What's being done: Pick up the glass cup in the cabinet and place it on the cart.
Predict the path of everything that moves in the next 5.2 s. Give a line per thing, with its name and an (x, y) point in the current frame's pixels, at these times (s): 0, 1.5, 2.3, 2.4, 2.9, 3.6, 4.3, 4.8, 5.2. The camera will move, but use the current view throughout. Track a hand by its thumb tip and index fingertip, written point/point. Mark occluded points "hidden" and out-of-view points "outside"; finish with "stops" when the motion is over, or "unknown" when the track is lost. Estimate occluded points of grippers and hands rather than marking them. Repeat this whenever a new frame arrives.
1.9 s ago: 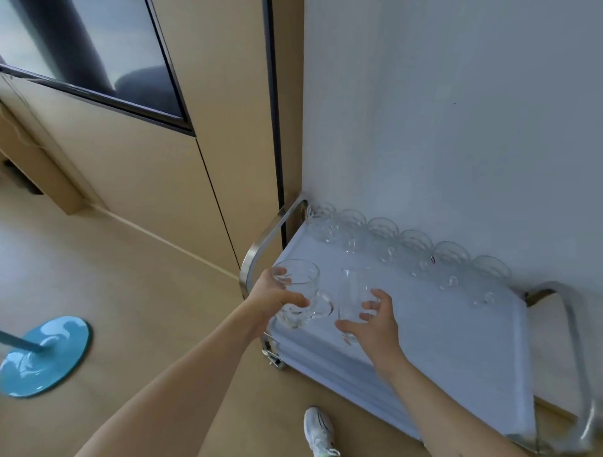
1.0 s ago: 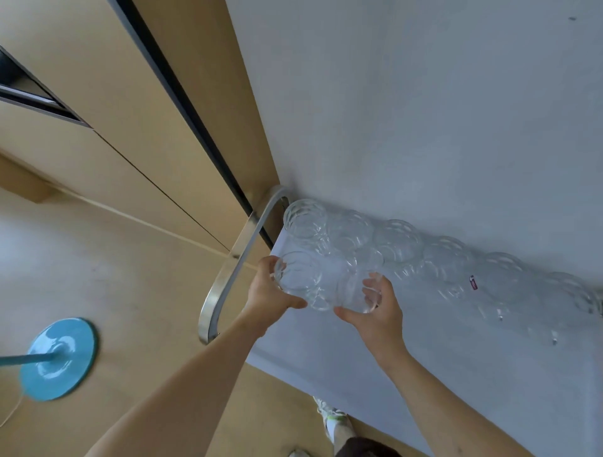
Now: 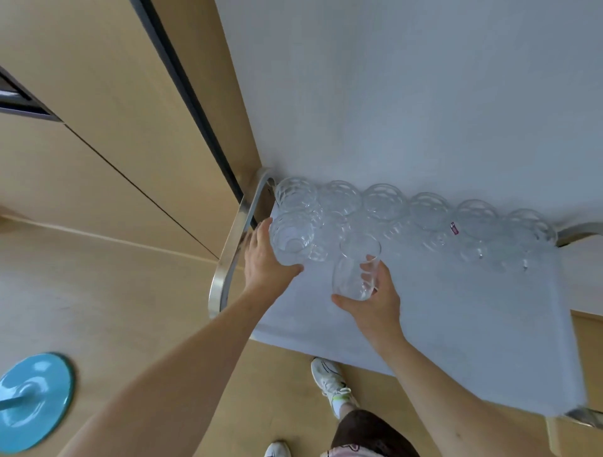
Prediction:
clear glass mug with handle: (294, 238) (288, 224) stops
tall clear glass tumbler: (356, 269) outside (374, 375) (371, 364) (364, 334) (390, 297) (393, 259) (394, 253) (393, 260)
left hand: (302, 265)/(268, 218) outside/(316, 419) (337, 374)/(327, 346) (335, 363)/(325, 337) (329, 332)/(321, 313) (365, 302)/(361, 283) (367, 304)/(360, 293) stops
right hand: (330, 297)/(361, 260) outside (351, 388)/(377, 365) (348, 375)/(375, 352) (344, 344)/(371, 325) (371, 305)/(398, 288) (377, 268)/(406, 251) (377, 260)/(409, 246) (377, 274)/(408, 262)

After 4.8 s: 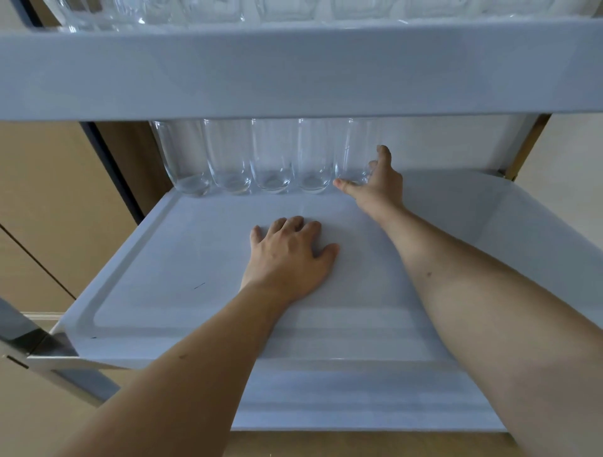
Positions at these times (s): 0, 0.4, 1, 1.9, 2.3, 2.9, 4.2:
left hand: (332, 242)/(316, 235) (333, 242)/(316, 232) (329, 262)/(308, 233) unknown
right hand: (333, 179)/(376, 149) (337, 195)/(383, 169) (388, 283)/(412, 246) unknown

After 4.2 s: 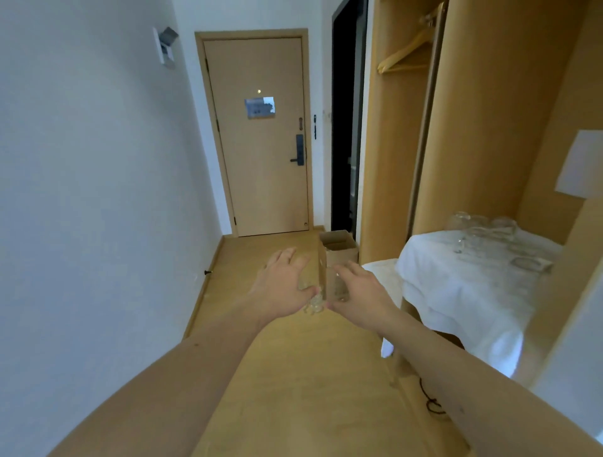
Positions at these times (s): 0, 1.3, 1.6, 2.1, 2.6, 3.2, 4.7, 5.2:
clear glass mug with handle: hidden (462, 215) (462, 215) (462, 215) (479, 206) (485, 234) (485, 151) (472, 167)
tall clear glass tumbler: hidden (494, 222) (494, 222) (494, 222) (501, 214) (503, 232) (521, 172) (498, 199)
left hand: (317, 286)/(307, 252) (398, 216)/(402, 200) (409, 213)/(415, 197) (449, 207)/(454, 200) (481, 207)/(485, 204) (492, 227)/(486, 228) (474, 157)/(496, 156) (452, 172)/(490, 174)
right hand: (323, 301)/(333, 263) (399, 231)/(421, 215) (411, 229)/(434, 214) (455, 213)/(475, 204) (486, 213)/(507, 206) (489, 230)/(504, 223) (494, 171)/(518, 176) (461, 194)/(503, 200)

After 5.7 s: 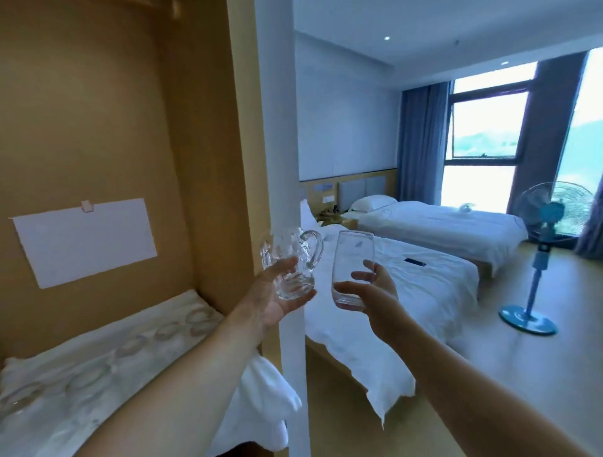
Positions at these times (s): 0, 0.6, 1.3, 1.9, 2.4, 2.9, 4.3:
clear glass mug with handle: (293, 263) (463, 262) (593, 293) outside outside outside outside
tall clear glass tumbler: (352, 269) (518, 280) outside outside outside outside outside
left hand: (306, 265)/(298, 262) (482, 263)/(465, 257) outside/(601, 289) outside outside outside outside
right hand: (333, 285)/(359, 262) (498, 294)/(519, 275) outside outside outside outside outside

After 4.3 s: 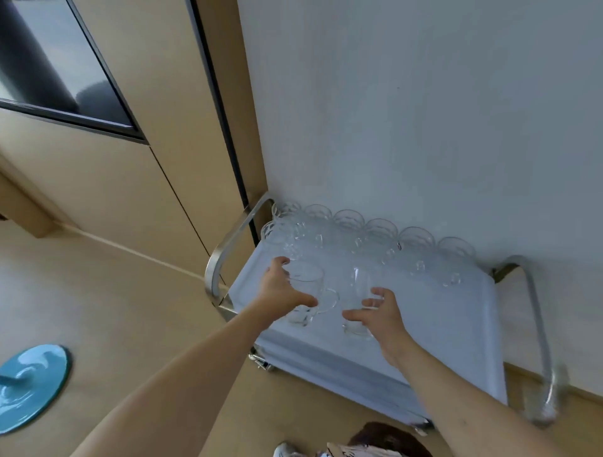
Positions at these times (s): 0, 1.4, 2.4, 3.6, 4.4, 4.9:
clear glass mug with handle: (304, 292) (326, 261) (323, 262) (322, 257) stops
tall clear glass tumbler: (361, 301) (366, 267) (365, 264) (368, 258) (363, 259) (351, 282)
left hand: (319, 303)/(290, 259) (330, 283)/(321, 241) (327, 230)/(320, 201) (317, 265)/(333, 236) (314, 250)/(328, 226) (302, 270)/(310, 238)
right hand: (340, 313)/(368, 290) (347, 283)/(369, 260) (345, 282)/(367, 262) (349, 275)/(371, 256) (342, 278)/(369, 256) (324, 302)/(358, 275)

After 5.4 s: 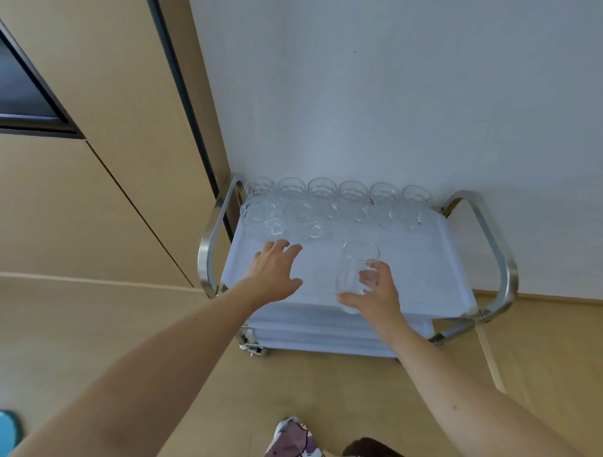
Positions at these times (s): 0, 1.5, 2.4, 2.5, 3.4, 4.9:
tall clear glass tumbler: (356, 276) (356, 335) (364, 298) (366, 292) (365, 248) hidden
left hand: (300, 278)/(298, 243) (331, 345)/(321, 324) (343, 302)/(338, 288) (345, 296)/(340, 282) (349, 284)/(344, 278) (353, 304)/(345, 289)
right hand: (335, 299)/(362, 264) (345, 354)/(359, 326) (350, 311)/(369, 289) (352, 305)/(371, 284) (353, 257)/(372, 242) (360, 308)/(373, 291)

